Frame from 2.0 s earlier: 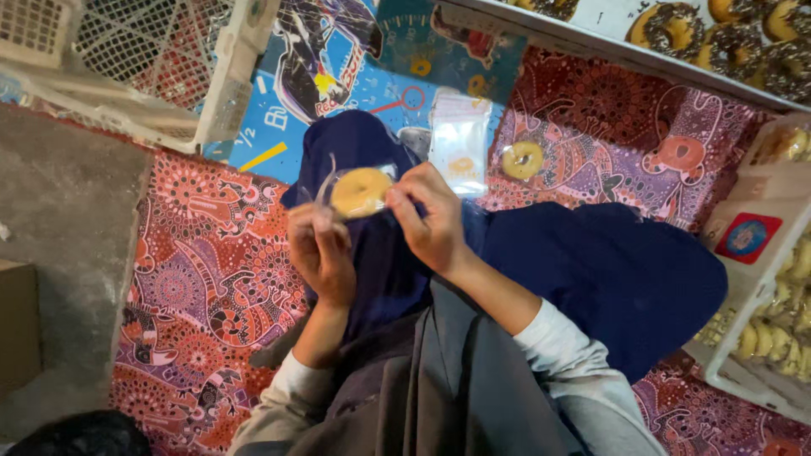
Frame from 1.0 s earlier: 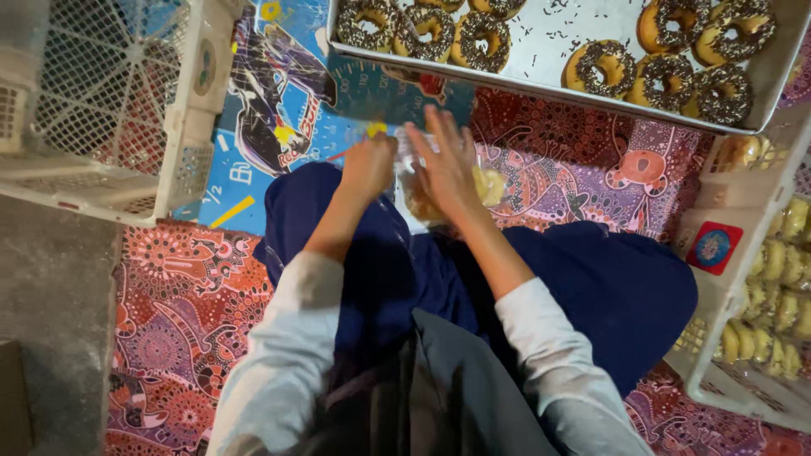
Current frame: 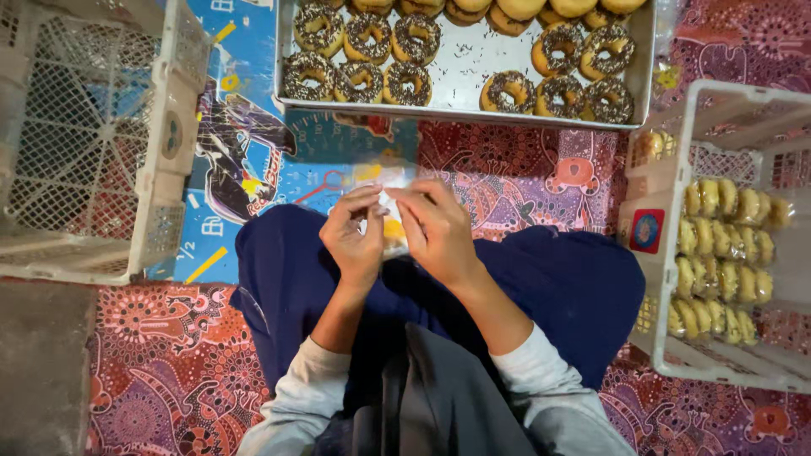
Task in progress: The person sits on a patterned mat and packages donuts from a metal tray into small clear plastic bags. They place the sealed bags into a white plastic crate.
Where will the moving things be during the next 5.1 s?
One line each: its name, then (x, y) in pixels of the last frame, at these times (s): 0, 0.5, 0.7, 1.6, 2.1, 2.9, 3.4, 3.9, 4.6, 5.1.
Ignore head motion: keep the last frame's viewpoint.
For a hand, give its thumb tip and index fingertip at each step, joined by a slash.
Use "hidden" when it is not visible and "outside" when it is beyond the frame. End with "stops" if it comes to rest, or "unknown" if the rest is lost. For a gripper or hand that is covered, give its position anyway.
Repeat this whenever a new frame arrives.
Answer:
bagged yellow donut: (455, 214) (455, 214) (455, 214) (455, 214) (455, 214) (455, 214) (455, 214) (455, 214) (444, 216) (437, 217)
chocolate sprinkle donut: (416, 38) (416, 38) (416, 38) (319, 203) (363, 209) (278, 327) (271, 317) (319, 299) (399, 239) (432, 222)
clear plastic bag with yellow logo: (380, 193) (362, 179) (320, 164) (319, 165) (358, 180) (296, 303) (283, 296) (324, 289) (400, 239) (433, 225)
left hand: (380, 205)/(376, 198) (343, 196)/(306, 165) (301, 151)/(300, 147) (282, 161)/(291, 129) (346, 180)/(375, 146) (306, 279)/(309, 268) (291, 288)/(291, 270) (302, 279)/(309, 273) (387, 234)/(383, 223) (412, 208)/(404, 199)
right hand: (401, 208)/(392, 190) (377, 223)/(375, 187) (409, 104)/(426, 91) (357, 216)/(362, 168) (373, 204)/(387, 159) (314, 286)/(303, 274) (358, 283)/(345, 254) (350, 261)/(334, 256) (419, 197)/(421, 184) (436, 205)/(442, 186)

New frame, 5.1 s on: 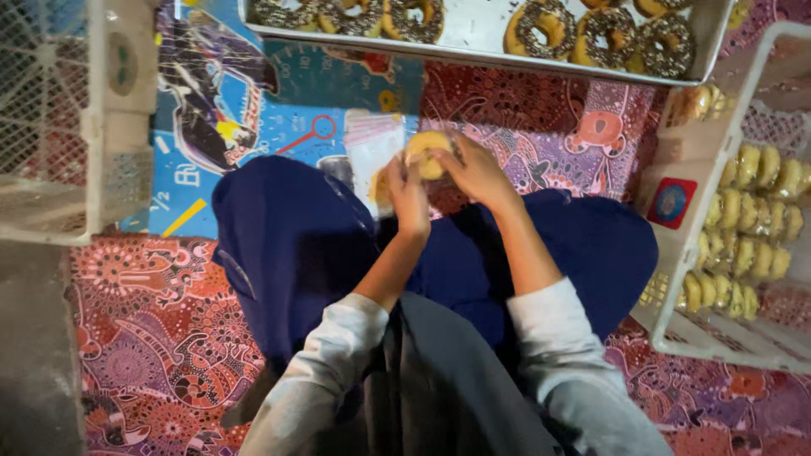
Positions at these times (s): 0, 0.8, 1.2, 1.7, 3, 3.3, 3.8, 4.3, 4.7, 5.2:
bagged yellow donut: (438, 172) (611, 168) (804, 137) hidden hidden hidden hidden hidden hidden hidden
bagged golden donut: (430, 153) (622, 153) (807, 130) hidden hidden hidden hidden hidden hidden hidden
chocolate sprinkle donut: (433, 182) (589, 176) (807, 140) hidden hidden hidden hidden hidden hidden hidden
chocolate sprinkle donut: (413, 18) (413, 18) (413, 18) (413, 18) (413, 18) (413, 18) outside (429, 124) (400, 179) (342, 281)
clear plastic bag with yellow logo: (433, 182) (589, 176) (807, 140) hidden hidden hidden hidden hidden hidden hidden
clear plastic bag with yellow logo: (374, 158) (374, 158) (374, 158) (399, 151) (512, 142) (420, 128) (367, 87) (409, 104) (393, 172) (342, 264)
left hand: (411, 159)/(402, 147) (511, 173)/(523, 170) (365, 130)/(359, 119) (422, 108)/(423, 99) (501, 200)/(495, 170) (397, 102)/(390, 99) (313, 73)/(346, 72) (374, 100)/(402, 69) (423, 232)/(415, 211) (311, 250)/(315, 239)
right hand: (438, 158)/(446, 135) (601, 166)/(589, 144) (776, 145)/(798, 138) (658, 164)/(654, 148) (498, 193)/(509, 148) (485, 128)/(477, 100) (499, 62)/outside (434, 154)/(456, 99) (430, 201)/(418, 155) (336, 274)/(337, 267)

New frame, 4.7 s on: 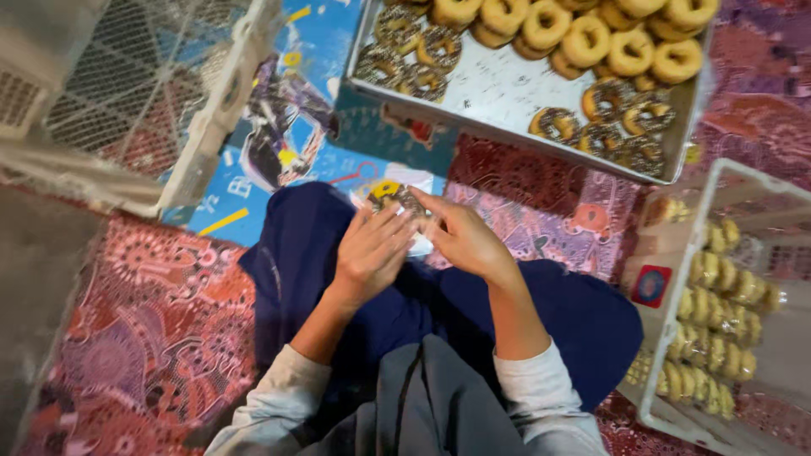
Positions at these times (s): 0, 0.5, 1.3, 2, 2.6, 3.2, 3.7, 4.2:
chocolate sprinkle donut: (395, 203) (327, 286) (327, 273) (355, 235) (468, 220) stops
chocolate sprinkle donut: (438, 47) (438, 47) (438, 47) (438, 47) (438, 47) (438, 47) (438, 47) (448, 66)
clear plastic bag with yellow logo: (390, 199) (327, 272) (325, 257) (355, 235) (468, 220) stops
clear plastic bag with yellow logo: (409, 211) (409, 211) (409, 211) (409, 211) (408, 207) (429, 153) (338, 158) (326, 141)
left hand: (409, 246)/(405, 224) (311, 255)/(316, 247) (278, 249)/(301, 240) (335, 250)/(334, 258) (412, 216)/(413, 209) (419, 202)/(414, 185) (301, 151)/(315, 148) (294, 137)/(308, 135)
right hand: (417, 225)/(412, 190) (330, 271)/(332, 265) (350, 257)/(338, 247) (382, 244)/(386, 241) (439, 200)/(453, 183) (423, 196)/(428, 164) (413, 86)/(424, 83) (432, 74)/(475, 48)

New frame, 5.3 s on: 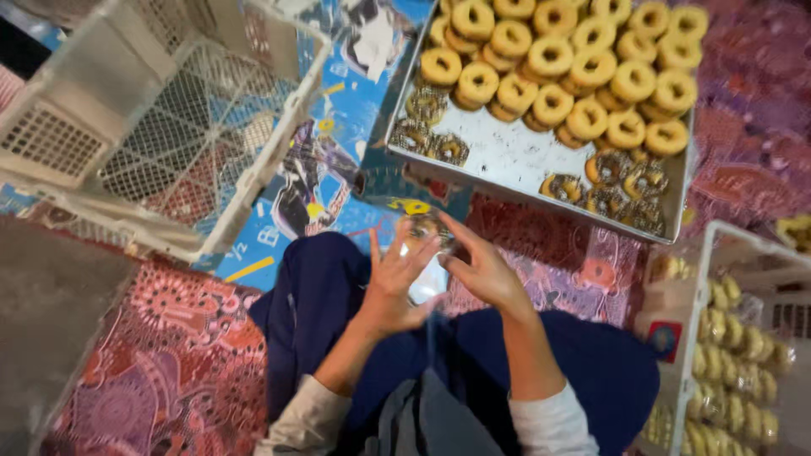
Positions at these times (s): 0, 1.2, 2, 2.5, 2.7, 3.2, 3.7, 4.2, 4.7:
chocolate sprinkle donut: (428, 234) (352, 292) (344, 290) (474, 244) (477, 250) (483, 264) stops
chocolate sprinkle donut: (446, 149) (446, 149) (446, 149) (446, 149) (446, 149) (446, 149) (446, 149) (461, 139) (398, 211)
clear plastic bag with yellow logo: (418, 222) (350, 286) (342, 292) (474, 244) (476, 250) (483, 264) stops
clear plastic bag with yellow logo: (428, 279) (428, 279) (428, 279) (428, 279) (415, 236) (449, 210) (401, 188) (367, 188) (384, 195)
left hand: (437, 283)/(422, 242) (335, 293)/(323, 277) (309, 290)/(307, 307) (411, 235)/(409, 224) (408, 237)/(409, 232) (417, 206)/(413, 186) (382, 177)/(376, 170) (338, 185)/(359, 181) (362, 199)/(392, 174)
right hand: (440, 255)/(440, 214) (360, 306)/(353, 280) (365, 292)/(374, 295) (484, 237)/(494, 227) (461, 224)/(483, 208) (449, 223)/(452, 203) (444, 199)/(439, 194) (464, 172)/(469, 135) (401, 237)/(417, 201)

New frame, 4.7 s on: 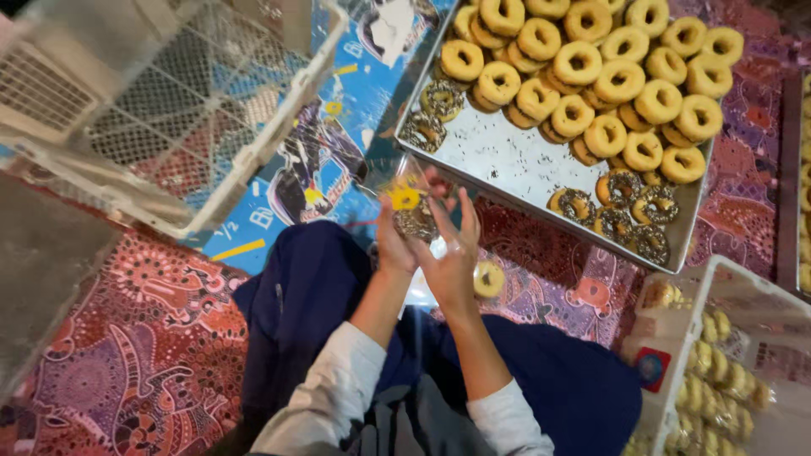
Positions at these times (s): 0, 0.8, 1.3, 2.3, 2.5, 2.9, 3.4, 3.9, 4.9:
chocolate sprinkle donut: (487, 281) (487, 281) (487, 281) (487, 281) (487, 281) (487, 281) (487, 281) (487, 281) (514, 278)
chocolate sprinkle donut: (487, 279) (487, 279) (487, 279) (487, 279) (487, 279) (487, 279) (487, 279) (487, 279) (506, 277)
chocolate sprinkle donut: (416, 217) (348, 313) (393, 275) (358, 301) (356, 302) (358, 303) (374, 328) (364, 321) (518, 273)
clear plastic bag with yellow logo: (487, 281) (487, 281) (487, 281) (487, 281) (487, 281) (487, 281) (487, 281) (487, 281) (514, 278)
clear plastic bag with yellow logo: (487, 279) (487, 279) (487, 279) (487, 279) (487, 279) (487, 279) (487, 279) (487, 279) (506, 277)
clear plastic bag with yellow logo: (408, 201) (349, 306) (394, 273) (366, 291) (364, 295) (370, 294) (383, 311) (373, 313) (523, 271)
left hand: (378, 200)/(411, 177) (341, 271)/(350, 263) (348, 276)/(348, 263) (335, 274)/(338, 267) (339, 278)/(342, 267) (336, 282)/(342, 272) (330, 302)/(347, 302) (328, 324)/(330, 327) (496, 258)/(480, 248)
right hand: (415, 244)/(436, 208) (359, 291)/(361, 293) (425, 249)/(421, 239) (359, 313)/(374, 275) (362, 288)/(356, 271) (401, 260)/(400, 235) (387, 301)/(364, 296) (378, 307)/(381, 315) (518, 273)/(522, 279)

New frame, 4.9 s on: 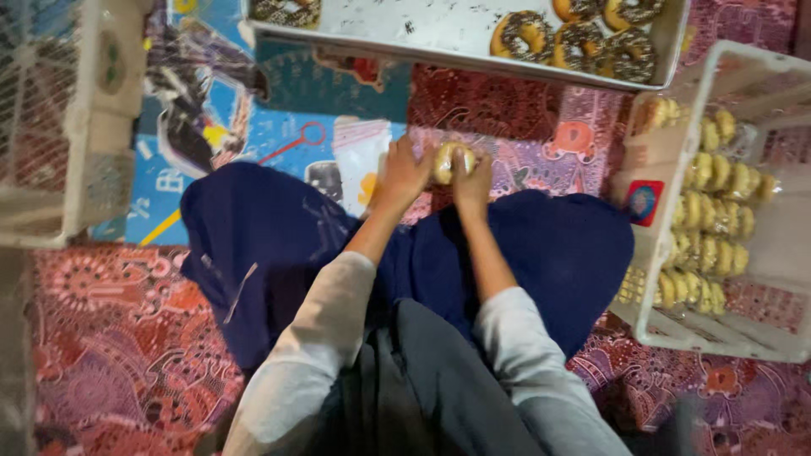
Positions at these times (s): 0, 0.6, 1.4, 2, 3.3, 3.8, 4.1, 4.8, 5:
chocolate sprinkle donut: (452, 166) (598, 155) hidden hidden hidden hidden hidden hidden hidden
chocolate sprinkle donut: (452, 162) (604, 148) hidden hidden hidden hidden hidden hidden hidden
chocolate sprinkle donut: (452, 160) (601, 145) (736, 117) hidden hidden hidden hidden hidden hidden
clear plastic bag with yellow logo: (452, 166) (598, 155) hidden hidden hidden hidden hidden hidden hidden
clear plastic bag with yellow logo: (452, 162) (604, 148) hidden hidden hidden hidden hidden hidden hidden
clear plastic bag with yellow logo: (452, 160) (601, 145) (736, 117) hidden hidden hidden hidden hidden hidden
clear plastic bag with yellow logo: (362, 165) (362, 165) (356, 191) (358, 188) (382, 177) (473, 129) (443, 130) (361, 149) (295, 124)
left hand: (430, 147)/(411, 140) (511, 156)/(508, 140) (358, 174)/(356, 172) (360, 174)/(356, 170) (383, 162)/(382, 158) (471, 148)/(482, 138) (468, 131)/(450, 87) (331, 111)/(317, 105) (252, 109)/(267, 106)
right hand: (464, 154)/(472, 157) (620, 149)/(604, 124) (727, 112)/(743, 104) (743, 103)/(745, 114) (694, 118)/(704, 108) (575, 154)/(576, 113) (491, 132)/(489, 116) (403, 173)/(396, 163) (399, 56)/(381, 7)

